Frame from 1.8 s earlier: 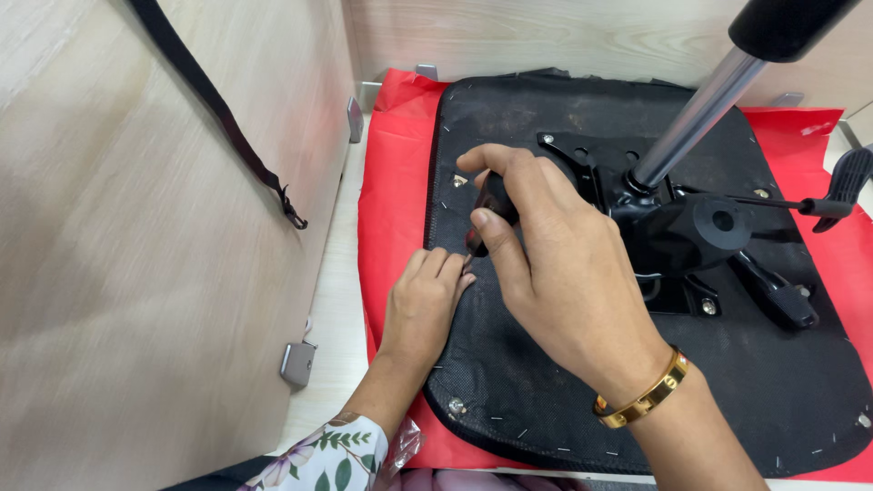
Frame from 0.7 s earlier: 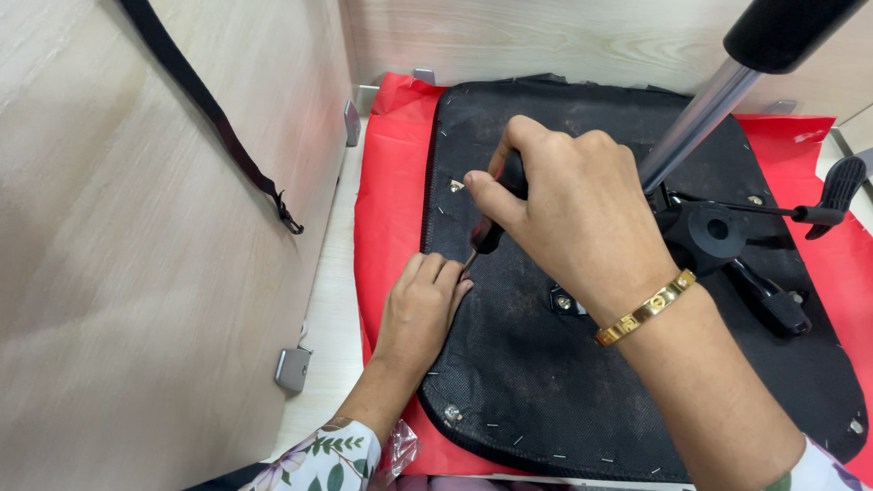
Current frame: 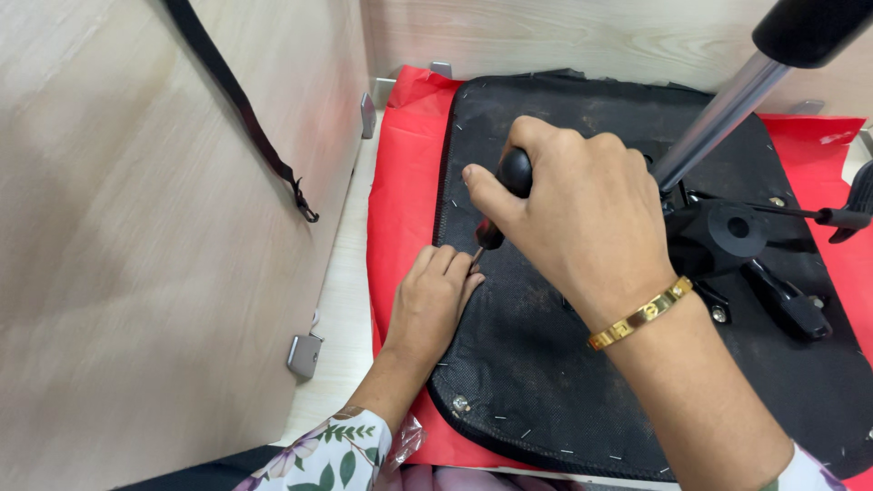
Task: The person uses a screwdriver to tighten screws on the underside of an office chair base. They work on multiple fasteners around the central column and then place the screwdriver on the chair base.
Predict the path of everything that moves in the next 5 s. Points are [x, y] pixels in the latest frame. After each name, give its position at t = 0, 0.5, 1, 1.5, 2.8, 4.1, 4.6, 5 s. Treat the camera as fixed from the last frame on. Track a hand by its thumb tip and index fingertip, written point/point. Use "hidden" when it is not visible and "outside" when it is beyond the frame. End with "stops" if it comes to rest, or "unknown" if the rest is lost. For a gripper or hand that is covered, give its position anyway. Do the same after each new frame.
black and red screwdriver: [498, 215] [497, 211] [501, 204] [532, 208] [525, 185] [498, 203] [507, 207] [516, 210]
left hand: [482, 277]/[470, 266] [481, 276]/[468, 265] [481, 275]/[469, 261] [482, 275]/[473, 265] [552, 193]/[541, 192] [476, 277]/[473, 270] [486, 273]/[479, 263] [486, 274]/[481, 259]
right hand: [470, 174]/[522, 177] [469, 190]/[497, 171] [488, 199]/[502, 168] [519, 172]/[581, 145] [496, 194]/[545, 158] [498, 206]/[503, 160] [511, 209]/[520, 161] [487, 182]/[550, 172]

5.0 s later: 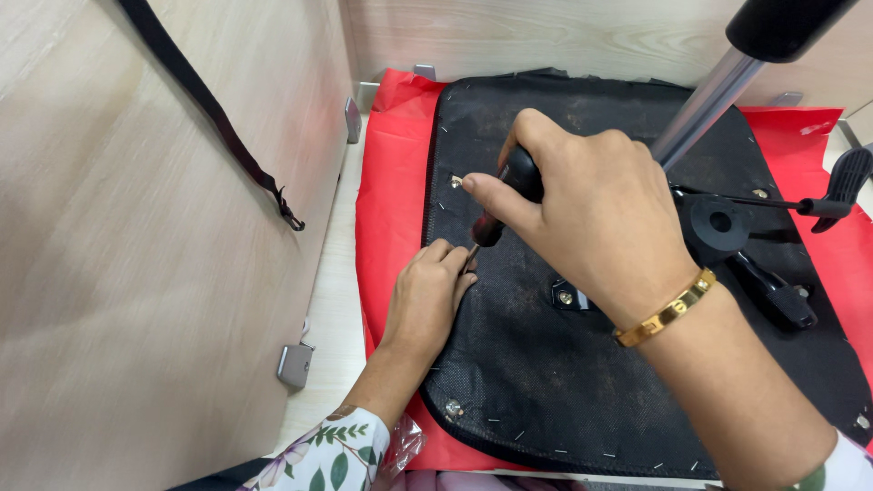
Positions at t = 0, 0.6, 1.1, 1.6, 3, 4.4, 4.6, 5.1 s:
black and red screwdriver: [498, 211] [492, 212] [477, 216] [482, 218] [479, 213] [499, 189] [502, 189] [510, 193]
left hand: [474, 276]/[468, 261] [466, 274]/[468, 271] [474, 279]/[468, 270] [475, 282]/[468, 271] [474, 280]/[474, 269] [529, 209]/[509, 173] [537, 203]/[516, 182] [531, 195]/[519, 211]
right hand: [468, 184]/[530, 172] [464, 186]/[495, 145] [452, 195]/[513, 181] [449, 195]/[506, 178] [445, 185]/[470, 161] [457, 205]/[488, 187] [455, 201]/[485, 188] [466, 206]/[496, 189]

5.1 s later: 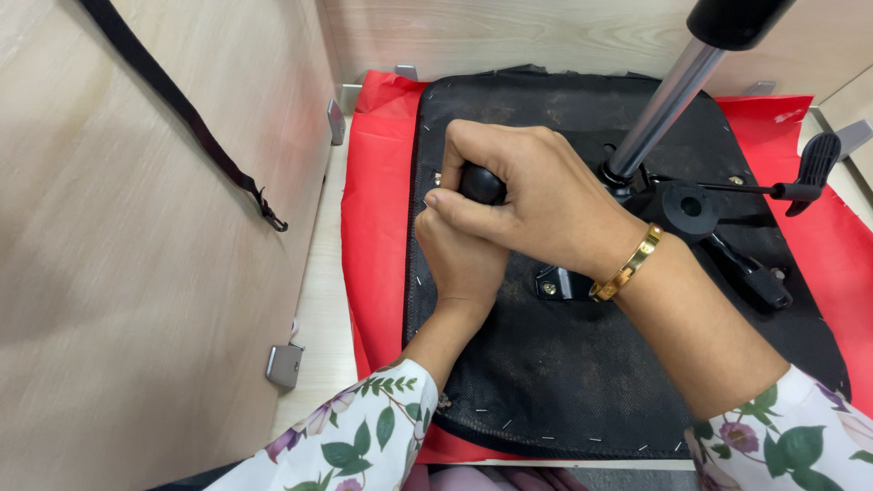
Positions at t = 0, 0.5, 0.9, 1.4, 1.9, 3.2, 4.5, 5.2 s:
black and red screwdriver: [479, 188] [468, 182] [466, 186] [455, 204] [465, 210] [452, 218] [458, 208] [459, 211]
left hand: [501, 190]/[491, 206] [502, 215]/[485, 216] [498, 202]/[478, 172] [483, 217]/[454, 185] [476, 236]/[451, 196] [476, 253]/[450, 188] [479, 230]/[455, 165] [482, 235]/[459, 161]
right hand: [433, 201]/[462, 184] [434, 181]/[477, 152] [430, 203]/[461, 176] [450, 219]/[434, 179] [453, 206]/[457, 146] [475, 192]/[457, 173] [472, 206]/[471, 163] [486, 211]/[475, 184]

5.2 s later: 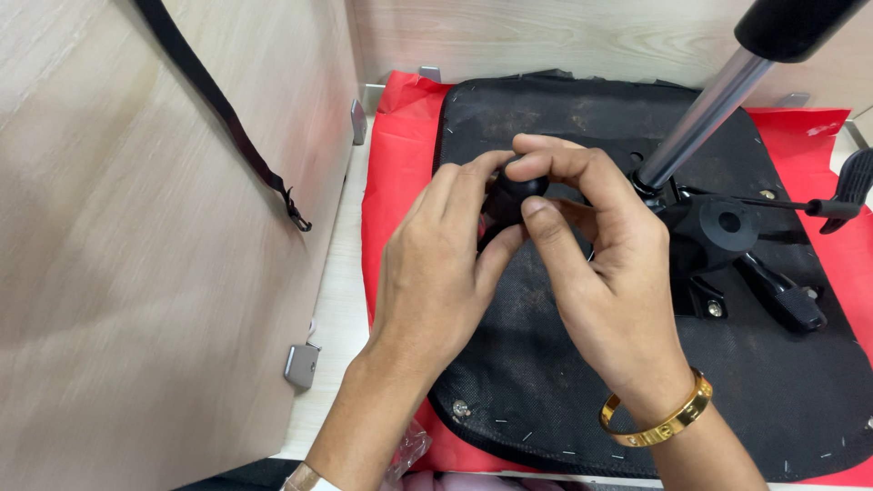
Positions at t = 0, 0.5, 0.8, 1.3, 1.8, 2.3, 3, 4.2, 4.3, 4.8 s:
black and red screwdriver: [502, 207] [517, 205] [511, 215] [511, 206] [513, 220] [499, 213] [497, 214] [498, 225] [496, 229] [489, 216]
left hand: [522, 233]/[504, 156] [533, 230]/[514, 144] [524, 239]/[513, 155] [512, 241]/[506, 162] [516, 248]/[494, 199] [498, 256]/[488, 202] [502, 253]/[490, 211] [512, 269]/[492, 196] [503, 259]/[493, 192] [495, 250]/[482, 185]
right hand: [533, 207]/[523, 179] [531, 207]/[536, 163] [510, 210]/[514, 171] [506, 217]/[534, 199] [507, 223]/[519, 176] [520, 216]/[511, 145] [533, 206]/[508, 157] [531, 203]/[497, 195] [539, 208]/[503, 207] [477, 240]/[496, 234]

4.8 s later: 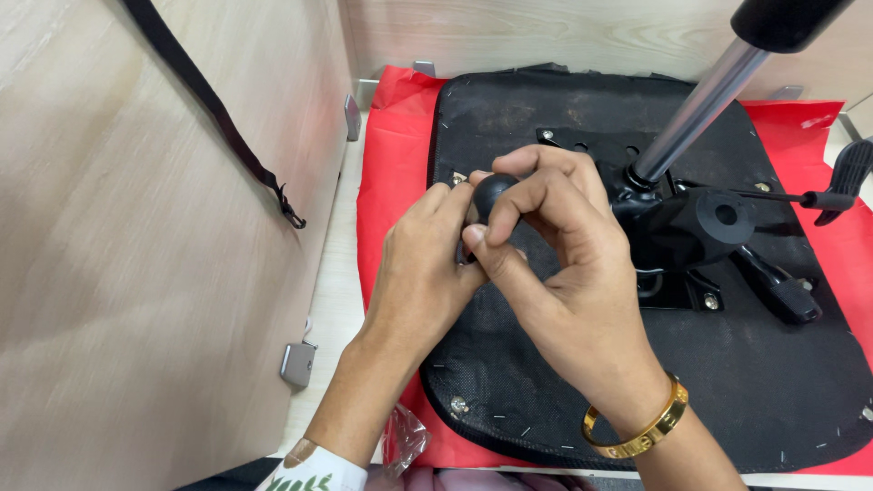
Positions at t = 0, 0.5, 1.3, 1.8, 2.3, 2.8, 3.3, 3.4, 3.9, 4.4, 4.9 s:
black and red screwdriver: [487, 211] [497, 210] [496, 205] [502, 207] [505, 196] [500, 202] [500, 209] [501, 201] [499, 202] [508, 203] [494, 204]
left hand: [494, 246]/[479, 181] [503, 240]/[490, 206] [472, 276]/[469, 265] [487, 276]/[476, 246] [512, 225]/[510, 151] [509, 234]/[502, 167] [526, 236]/[498, 163] [524, 227]/[502, 153] [520, 227]/[498, 149] [522, 232]/[511, 139] [526, 220]/[485, 154]
right hand: [474, 235]/[493, 230] [501, 224]/[500, 163] [495, 201]/[520, 139] [494, 200]/[530, 144] [516, 193]/[526, 130] [535, 181]/[515, 125] [536, 180]/[514, 143] [540, 181]/[517, 138] [533, 179]/[510, 141] [517, 203]/[541, 152] [496, 211]/[505, 161]

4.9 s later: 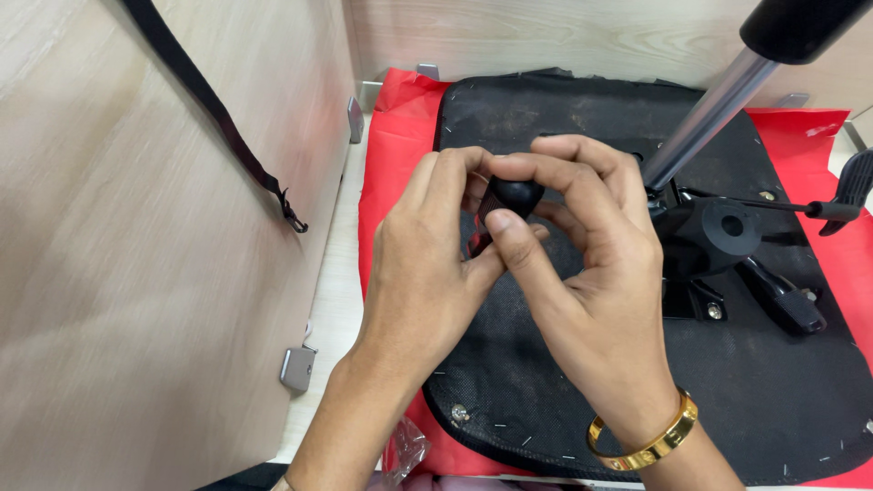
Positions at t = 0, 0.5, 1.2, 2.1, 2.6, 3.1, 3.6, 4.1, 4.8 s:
black and red screwdriver: [496, 213] [528, 197] [503, 196] [511, 196] [489, 197] [491, 195] [494, 190] [507, 188] [499, 195]
left hand: [529, 229]/[488, 162] [520, 222]/[529, 145] [512, 220]/[501, 112] [515, 214]/[505, 141] [525, 222]/[488, 108] [512, 205]/[489, 87] [503, 215]/[481, 95] [507, 210]/[505, 108] [519, 201]/[498, 74]
right hand: [499, 221]/[509, 170] [533, 201]/[540, 148] [507, 202]/[515, 137] [490, 195]/[529, 143] [477, 201]/[499, 136] [501, 206]/[495, 140] [521, 195]/[508, 125] [495, 197]/[513, 136] [520, 193]/[507, 132]

